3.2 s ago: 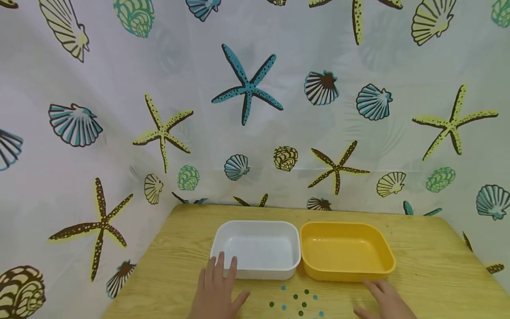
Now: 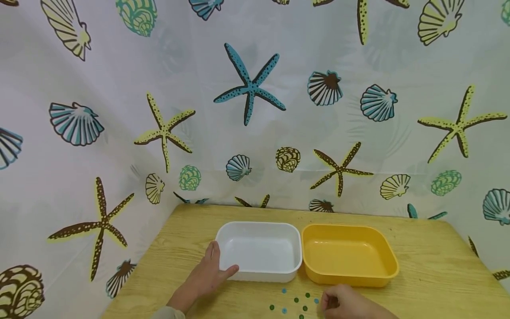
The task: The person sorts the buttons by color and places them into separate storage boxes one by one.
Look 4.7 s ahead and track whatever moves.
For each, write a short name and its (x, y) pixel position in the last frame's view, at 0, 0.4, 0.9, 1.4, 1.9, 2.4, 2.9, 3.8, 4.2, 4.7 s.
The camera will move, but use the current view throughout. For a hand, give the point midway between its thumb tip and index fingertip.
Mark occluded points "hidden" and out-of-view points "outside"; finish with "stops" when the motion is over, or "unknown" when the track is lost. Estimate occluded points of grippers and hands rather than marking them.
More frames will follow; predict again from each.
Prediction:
small blue button: (320, 307) (319, 300) (313, 277) (309, 261) (297, 255) (293, 251) (289, 245) (289, 236) (289, 235) (286, 245)
right hand: (302, 296) (298, 284) (292, 265) (288, 250) (278, 245) (274, 242) (270, 238) (271, 229) (271, 227) (273, 225)

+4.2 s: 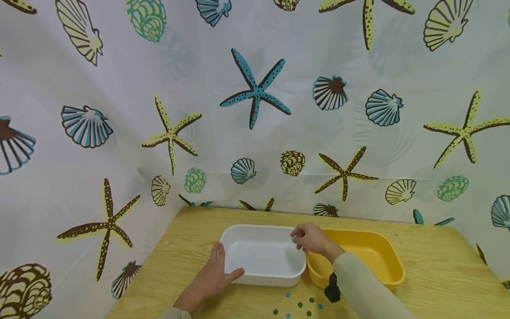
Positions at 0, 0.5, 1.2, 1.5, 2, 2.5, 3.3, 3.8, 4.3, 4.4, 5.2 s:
small blue button: (293, 238) (291, 248) stops
right hand: (275, 231) (277, 229) (288, 243) (294, 256) (300, 278) (301, 291) (301, 295) (303, 297) (301, 297) (300, 298) (306, 298)

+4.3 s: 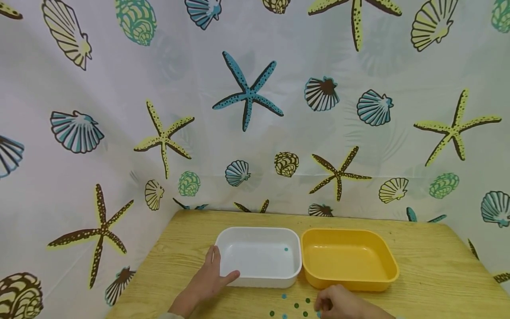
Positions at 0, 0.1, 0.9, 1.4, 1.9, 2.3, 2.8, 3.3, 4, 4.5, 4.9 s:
small blue button: (319, 314) (319, 314) (318, 307) (318, 302) (309, 289) (302, 279) (290, 273) (287, 266) (284, 258) (285, 252) (286, 249)
right hand: (297, 298) (296, 298) (302, 299) (297, 288) (290, 276) (283, 266) (273, 261) (269, 255) (268, 248) (269, 243) (269, 241)

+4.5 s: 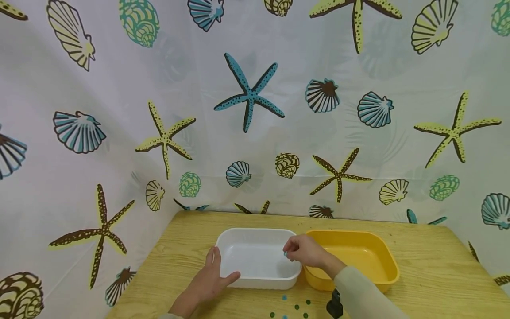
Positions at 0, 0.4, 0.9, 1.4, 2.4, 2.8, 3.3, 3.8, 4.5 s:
small blue button: (285, 253) (287, 251) (287, 250) (286, 264) stops
right hand: (269, 245) (270, 242) (270, 241) (271, 240) (285, 263) (292, 287) (292, 310) stops

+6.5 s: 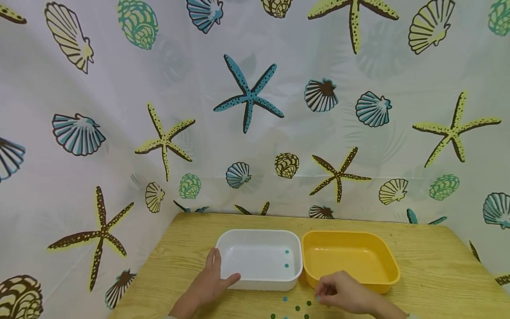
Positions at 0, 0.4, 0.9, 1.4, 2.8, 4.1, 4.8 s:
small blue button: (318, 299) (314, 287) (304, 278) (292, 270) (281, 265) (279, 253) (276, 268)
right hand: (297, 284) (293, 274) (285, 267) (274, 260) (264, 255) (263, 244) (262, 243)

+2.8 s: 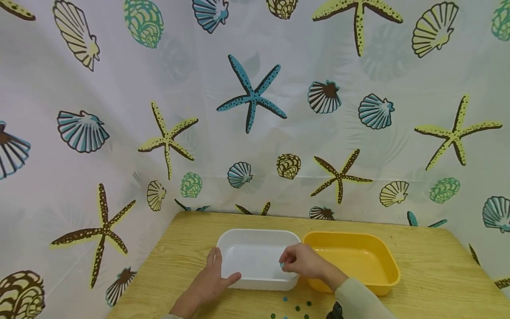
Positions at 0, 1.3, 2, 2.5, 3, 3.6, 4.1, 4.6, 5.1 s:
small blue button: (282, 265) (280, 253) (277, 267) stops
right hand: (265, 255) (264, 244) (263, 243) (273, 244) (279, 265) (285, 304) (286, 316) stops

